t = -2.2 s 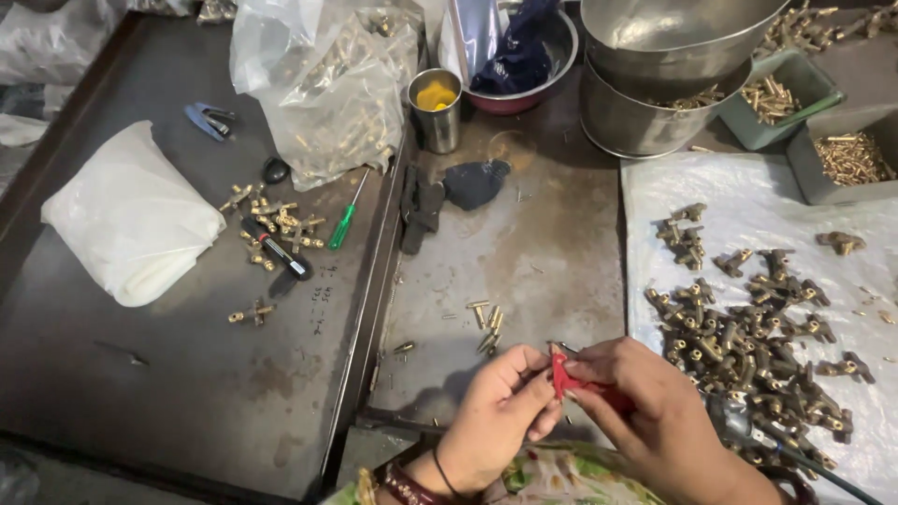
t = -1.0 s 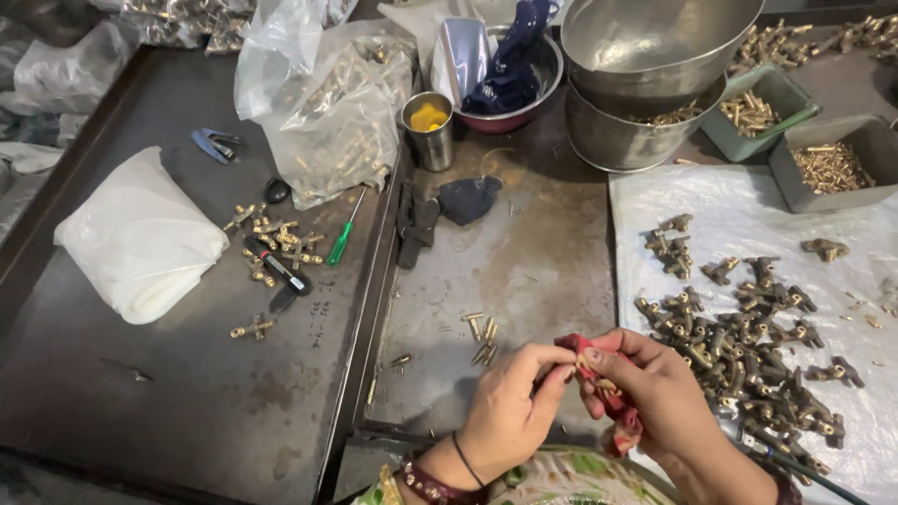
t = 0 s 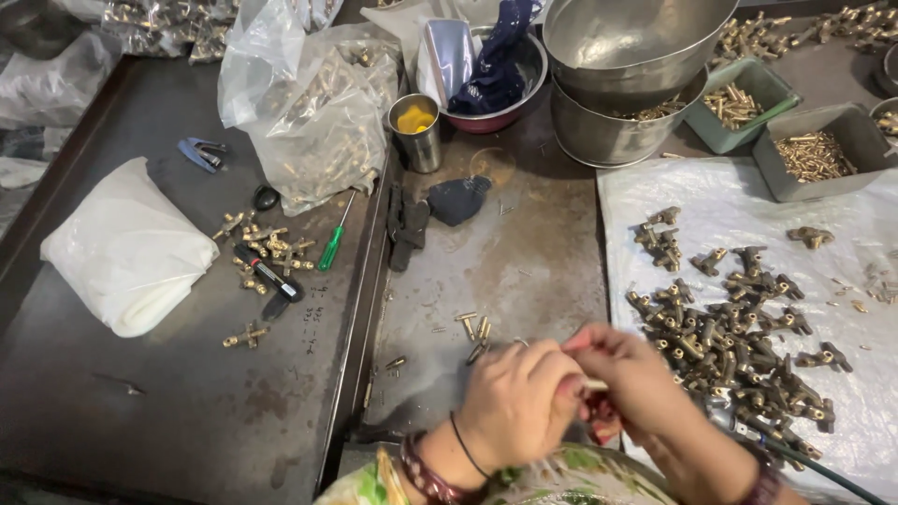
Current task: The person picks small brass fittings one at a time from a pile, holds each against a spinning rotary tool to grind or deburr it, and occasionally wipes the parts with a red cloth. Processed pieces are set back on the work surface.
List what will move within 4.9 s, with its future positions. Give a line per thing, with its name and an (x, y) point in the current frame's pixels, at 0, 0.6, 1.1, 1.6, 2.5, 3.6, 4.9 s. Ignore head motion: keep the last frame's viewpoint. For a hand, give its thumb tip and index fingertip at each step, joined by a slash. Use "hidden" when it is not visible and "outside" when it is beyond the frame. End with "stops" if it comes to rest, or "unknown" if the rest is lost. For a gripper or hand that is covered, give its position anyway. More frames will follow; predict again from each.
red cloth: (600, 412) (589, 361) (606, 412) (569, 312) (653, 251) (625, 323) (765, 246)
small brass pin: (592, 384) (595, 381) (597, 379) (567, 318) (530, 247) (562, 278) hidden
dark brass valve fitting: (647, 236) (647, 236) (647, 236) (647, 236) hidden (591, 294) hidden
left hand: (576, 375)/(570, 370) (547, 331)/(569, 353) (573, 372)/(574, 363) (560, 304)/(564, 333) (523, 257)/(529, 245) (562, 285)/(560, 274) (462, 280)/(460, 273)
right hand: (575, 348)/(576, 353) (581, 369)/(582, 348) (581, 343)/(587, 352) (572, 334)/(573, 292) (625, 201)/(644, 192) (598, 294)/(596, 284) (721, 209)/(726, 209)

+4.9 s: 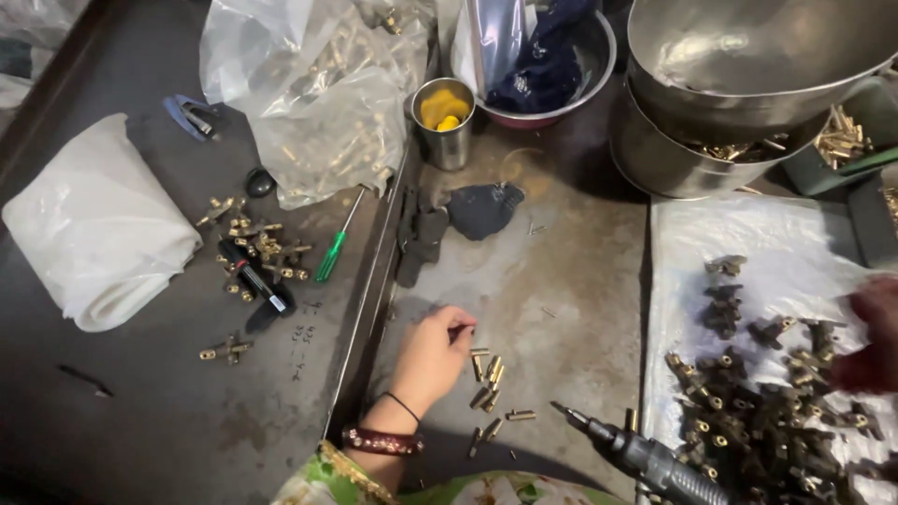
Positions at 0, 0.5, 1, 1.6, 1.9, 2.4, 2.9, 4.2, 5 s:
red cloth: (856, 365) (643, 475) outside (648, 494) outside outside outside outside outside
small brass pin: hidden hidden hidden (529, 446) (561, 471) outside hidden outside hidden
left hand: (474, 334)/(473, 322) (477, 408)/(478, 396) (482, 406)/(485, 397) (532, 465)/(547, 439) outside outside outside (584, 496)/outside outside
right hand: (808, 305)/(812, 302) (627, 451)/(620, 430) (641, 487)/(623, 458) (677, 489)/(654, 456) outside (632, 484)/(620, 490) outside (661, 498)/(648, 473) (588, 496)/outside

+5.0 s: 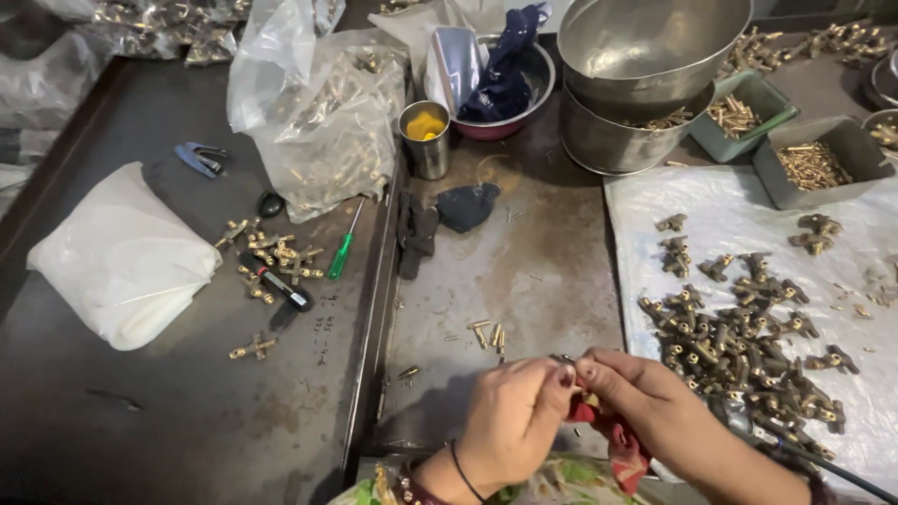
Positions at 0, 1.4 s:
red cloth: (617, 438) (710, 296)
left hand: (563, 368)/(558, 391) (567, 293)/(570, 282)
right hand: (590, 368)/(578, 392) (715, 241)/(709, 235)

